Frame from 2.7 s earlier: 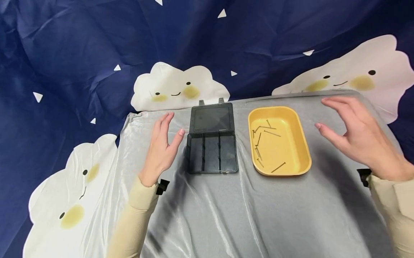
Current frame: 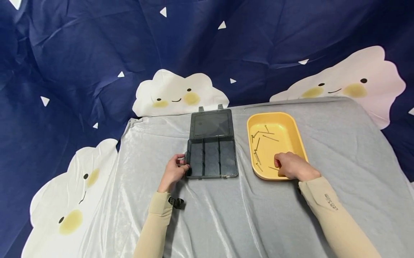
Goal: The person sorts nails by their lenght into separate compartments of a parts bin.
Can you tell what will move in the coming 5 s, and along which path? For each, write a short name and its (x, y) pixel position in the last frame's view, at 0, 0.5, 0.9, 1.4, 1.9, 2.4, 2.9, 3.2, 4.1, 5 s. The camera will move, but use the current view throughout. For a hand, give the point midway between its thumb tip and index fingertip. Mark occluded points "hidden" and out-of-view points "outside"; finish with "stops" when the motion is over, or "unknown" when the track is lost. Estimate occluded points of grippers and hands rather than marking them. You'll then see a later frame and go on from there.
long dark nail: (274, 169) (273, 168) (273, 165) (271, 159) (267, 144) (260, 137) (237, 137) (225, 139) (210, 143) hidden
right hand: (285, 170) (283, 170) (282, 168) (278, 163) (272, 149) (264, 142) (242, 140) (230, 140) (219, 146) (219, 141)

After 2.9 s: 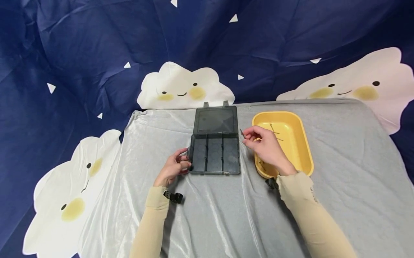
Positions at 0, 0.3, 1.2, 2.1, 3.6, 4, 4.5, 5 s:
long dark nail: (243, 135) (231, 137) (216, 140) hidden hidden hidden hidden hidden
right hand: (248, 138) (235, 137) (223, 143) (224, 138) (275, 117) (280, 124) (279, 135) (279, 138)

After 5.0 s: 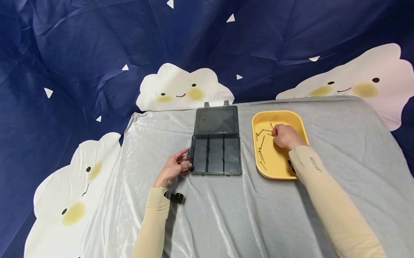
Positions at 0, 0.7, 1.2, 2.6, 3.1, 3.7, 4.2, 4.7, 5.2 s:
long dark nail: (272, 135) (273, 137) (273, 142) (276, 142) (277, 138) (279, 134) (278, 131) (274, 126) (260, 122)
right hand: (280, 137) (282, 138) (281, 144) (282, 145) (283, 143) (284, 138) (282, 134) (278, 129) (265, 126)

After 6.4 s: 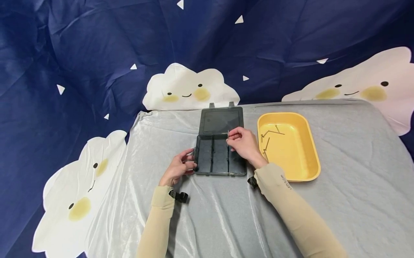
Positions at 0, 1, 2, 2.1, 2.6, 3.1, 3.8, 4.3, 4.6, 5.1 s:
long dark nail: (228, 136) (226, 147) hidden hidden hidden hidden hidden hidden hidden hidden
right hand: (232, 138) (229, 142) (251, 124) (255, 122) (276, 113) (280, 118) (279, 133) (279, 134) (281, 135) (284, 138)

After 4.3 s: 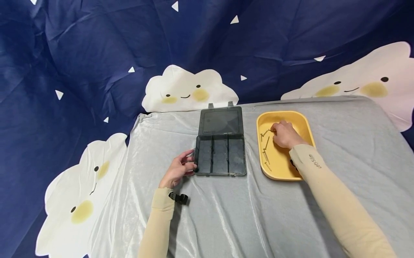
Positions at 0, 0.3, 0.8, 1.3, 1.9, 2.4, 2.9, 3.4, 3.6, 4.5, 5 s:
long dark nail: (272, 131) (274, 133) (276, 135) (278, 141) (279, 144) (279, 144) (280, 145) (280, 145) (280, 144) (279, 137) (278, 132)
right hand: (278, 133) (280, 134) (283, 137) (284, 141) (287, 145) (287, 147) (287, 147) (288, 147) (286, 147) (284, 140) (284, 135)

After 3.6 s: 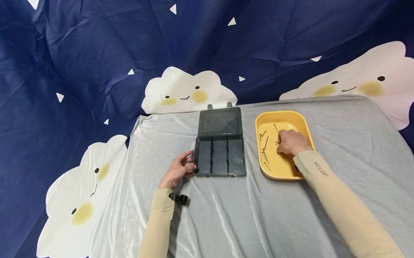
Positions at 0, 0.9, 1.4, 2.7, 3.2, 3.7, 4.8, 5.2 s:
long dark nail: (278, 143) (277, 136) (276, 131) (247, 137) (233, 147) (226, 152) (224, 163) hidden
right hand: (285, 147) (282, 139) (282, 134) (252, 139) (237, 149) (230, 153) (227, 159) (230, 154)

